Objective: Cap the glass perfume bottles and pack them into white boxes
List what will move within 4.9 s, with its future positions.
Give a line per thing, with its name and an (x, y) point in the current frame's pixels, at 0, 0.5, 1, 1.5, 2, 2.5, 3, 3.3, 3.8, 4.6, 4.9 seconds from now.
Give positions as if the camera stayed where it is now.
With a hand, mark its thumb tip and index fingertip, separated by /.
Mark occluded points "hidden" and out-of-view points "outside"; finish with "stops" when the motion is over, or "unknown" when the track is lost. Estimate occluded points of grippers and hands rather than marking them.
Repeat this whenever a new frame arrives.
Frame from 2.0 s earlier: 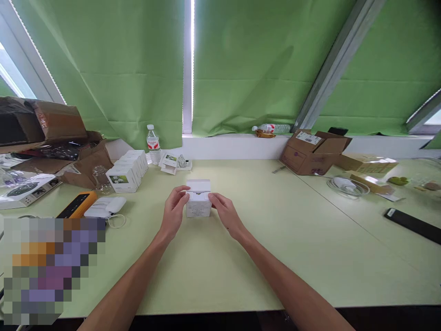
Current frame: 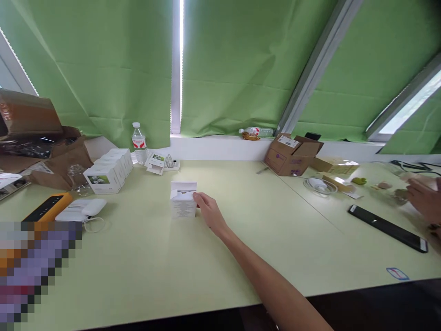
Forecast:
right hand: (197, 194)/(191, 202) (197, 194)/(191, 203) (197, 193)/(191, 202) (196, 192)/(189, 200) (192, 191)/(186, 194) (195, 191)/(189, 187) (198, 186)/(191, 188) (194, 192)/(190, 189) (193, 192)/(188, 190) (192, 192)/(189, 187) (188, 198)/(187, 189)

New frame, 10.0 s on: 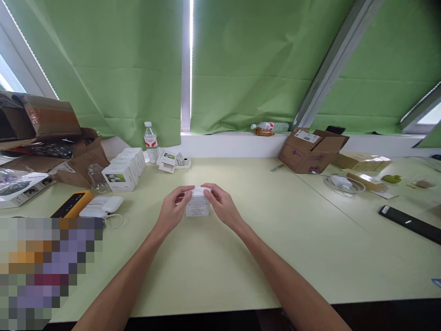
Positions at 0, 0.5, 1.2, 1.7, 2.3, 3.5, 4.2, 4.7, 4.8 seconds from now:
left hand: (192, 194)/(195, 190) (191, 194)/(195, 190) (191, 194)/(195, 191) (192, 194)/(195, 191) (192, 194)/(195, 191) (191, 195)/(196, 195) (198, 201)/(194, 185) (202, 207)/(190, 183) (202, 208)/(192, 182)
right hand: (207, 191)/(202, 190) (207, 191)/(202, 190) (207, 191)/(201, 190) (207, 191)/(201, 190) (207, 191)/(201, 190) (209, 190)/(207, 200) (206, 193)/(196, 195) (208, 207)/(197, 201) (208, 207)/(199, 205)

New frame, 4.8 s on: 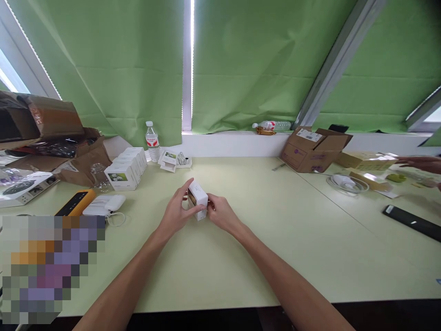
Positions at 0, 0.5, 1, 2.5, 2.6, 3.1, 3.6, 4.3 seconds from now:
left hand: (203, 206)/(193, 181) (203, 208)/(196, 185) (198, 204)/(193, 185) (193, 197)/(193, 185) stops

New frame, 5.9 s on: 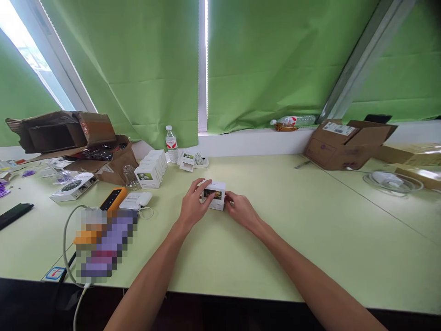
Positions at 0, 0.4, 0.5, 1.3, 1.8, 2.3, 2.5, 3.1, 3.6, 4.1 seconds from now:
white box with dark amber picture: (214, 196) (213, 196) (212, 196) (213, 195) (208, 193) (194, 186) (188, 181) (175, 170) (172, 165) (173, 162)
left hand: (212, 195)/(212, 182) (212, 195)/(211, 182) (212, 195)/(211, 181) (213, 196)/(210, 181) (218, 199)/(206, 180) (203, 194)/(193, 175) (197, 190)/(188, 172) (183, 177)/(176, 161) (179, 172)/(172, 158) (188, 176)/(177, 160)
right hand: (228, 202)/(219, 196) (227, 200)/(220, 198) (227, 200)/(220, 199) (225, 204)/(217, 193) (220, 203)/(213, 194) (220, 204)/(215, 198) (220, 204)/(215, 199) (218, 206)/(212, 204) stops

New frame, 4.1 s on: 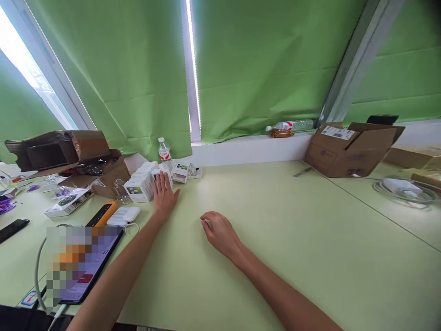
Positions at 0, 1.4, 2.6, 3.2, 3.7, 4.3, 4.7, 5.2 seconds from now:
open white box with green picture: (180, 172) (180, 172) (180, 172) (187, 183) (191, 201) stops
white cardboard insert: (195, 176) (195, 176) (197, 180) (206, 190) (213, 209) stops
clear glass perfume bottle: (192, 170) (192, 170) (192, 170) (201, 181) (207, 198) (211, 199) (211, 196) (211, 189)
small black bottle cap: (198, 171) (198, 171) (198, 171) (209, 180) (216, 195) (220, 197) hidden hidden
left hand: (178, 189)/(166, 173) (192, 207)/(189, 199) (191, 206)/(189, 199) (178, 196)/(180, 195) (182, 199)/(181, 195) (185, 204)/(187, 199) stops
right hand: (206, 223)/(200, 222) (198, 191)/(199, 181) (195, 188)/(199, 184) (207, 199)/(211, 200) (216, 219)/(224, 227) (210, 206)/(220, 195) (213, 205)/(218, 200) (213, 196)/(218, 192)

